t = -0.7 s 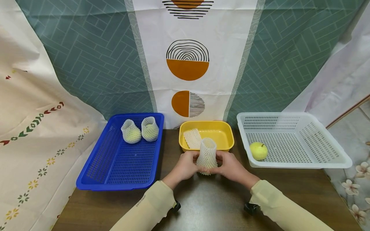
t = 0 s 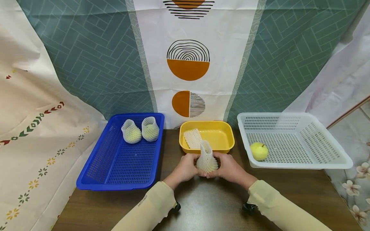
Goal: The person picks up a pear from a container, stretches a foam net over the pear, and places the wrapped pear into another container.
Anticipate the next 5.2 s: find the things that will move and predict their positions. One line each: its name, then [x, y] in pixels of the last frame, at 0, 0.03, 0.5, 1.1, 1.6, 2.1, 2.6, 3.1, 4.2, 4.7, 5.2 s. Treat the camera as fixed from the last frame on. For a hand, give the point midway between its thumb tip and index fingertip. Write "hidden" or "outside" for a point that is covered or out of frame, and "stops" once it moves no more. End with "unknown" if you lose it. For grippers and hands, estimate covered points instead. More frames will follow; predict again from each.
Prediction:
yellow-green pear: [207, 166] [207, 166] [207, 165] [208, 166] [207, 166] [206, 166] [204, 149] [202, 148] [204, 145] [207, 144] [207, 143]
white foam net: [206, 158] [206, 158] [206, 159] [206, 160] [206, 161] [205, 162] [203, 142] [201, 142] [204, 139] [208, 138] [208, 137]
left hand: [205, 168] [205, 168] [205, 169] [206, 165] [208, 168] [207, 168] [200, 150] [199, 149] [198, 147] stops
right hand: [204, 167] [204, 167] [204, 168] [207, 165] [205, 167] [206, 168] [210, 144] [209, 144] [203, 144] stops

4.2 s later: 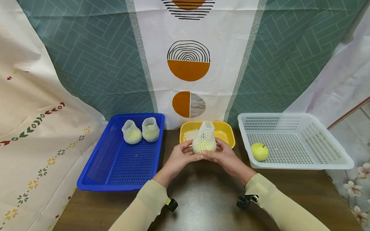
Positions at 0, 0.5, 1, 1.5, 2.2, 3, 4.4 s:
yellow-green pear: [204, 146] [207, 144] [208, 144] [207, 144] [200, 135] stops
white foam net: [205, 139] [209, 138] [208, 137] [207, 137] [199, 130] [201, 129] [198, 129]
left hand: [199, 147] [196, 147] [196, 148] [197, 149] [195, 137] [192, 137] [195, 135]
right hand: [203, 144] [204, 144] [203, 145] [203, 146] [202, 144] [206, 135] [204, 134]

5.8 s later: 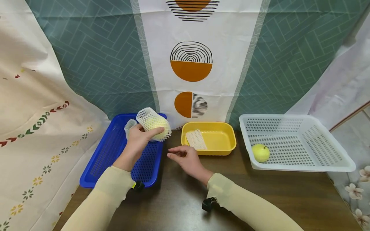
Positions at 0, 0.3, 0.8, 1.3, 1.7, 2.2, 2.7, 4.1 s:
yellow-green pear: [157, 128] [148, 129] [137, 132] [132, 131] [128, 133] [136, 138] [147, 143] [149, 146]
white foam net: [154, 124] [144, 126] [134, 128] [128, 128] [126, 131] [134, 135] [146, 140] [149, 145]
left hand: [156, 126] [146, 127] [135, 130] [130, 130] [127, 133] [133, 136] [144, 143] [148, 147]
right hand: [167, 154] [160, 159] [157, 159] stops

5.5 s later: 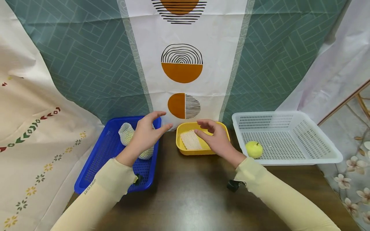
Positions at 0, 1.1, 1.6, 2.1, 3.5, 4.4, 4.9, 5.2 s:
yellow-green pear: [254, 150] [254, 150] [254, 150] [254, 150] [253, 148] [252, 148] [255, 144] [258, 132]
left hand: [167, 118] [197, 149] [210, 147] [232, 142] [244, 148] stops
right hand: [195, 126] [227, 127] [257, 118] [265, 117] [250, 146] [248, 149] [252, 144] [254, 132]

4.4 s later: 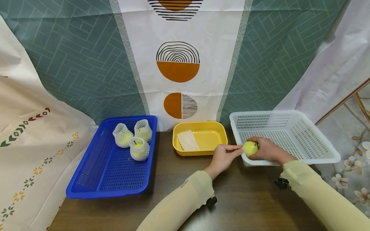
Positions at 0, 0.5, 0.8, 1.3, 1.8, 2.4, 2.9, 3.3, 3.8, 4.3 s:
yellow-green pear: [250, 149] [253, 144] [256, 133] [234, 136] [211, 151] [203, 155] [201, 160] [201, 166] [202, 169] [202, 170]
left hand: [241, 149] [241, 149] [242, 149] [219, 142] [206, 152] [199, 156] [199, 164] [198, 169] [199, 172] [199, 174]
right hand: [246, 149] [250, 145] [252, 132] [230, 136] [205, 152] [203, 157] [201, 163] [201, 168] [202, 171] [201, 172]

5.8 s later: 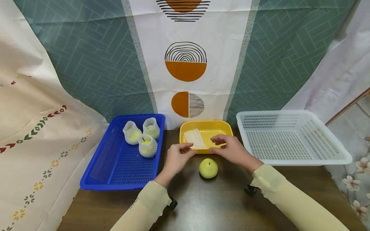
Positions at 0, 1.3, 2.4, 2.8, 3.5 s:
left hand: [193, 148] [185, 147] stops
right hand: [208, 145] [196, 137] [191, 141] [194, 143] [195, 144]

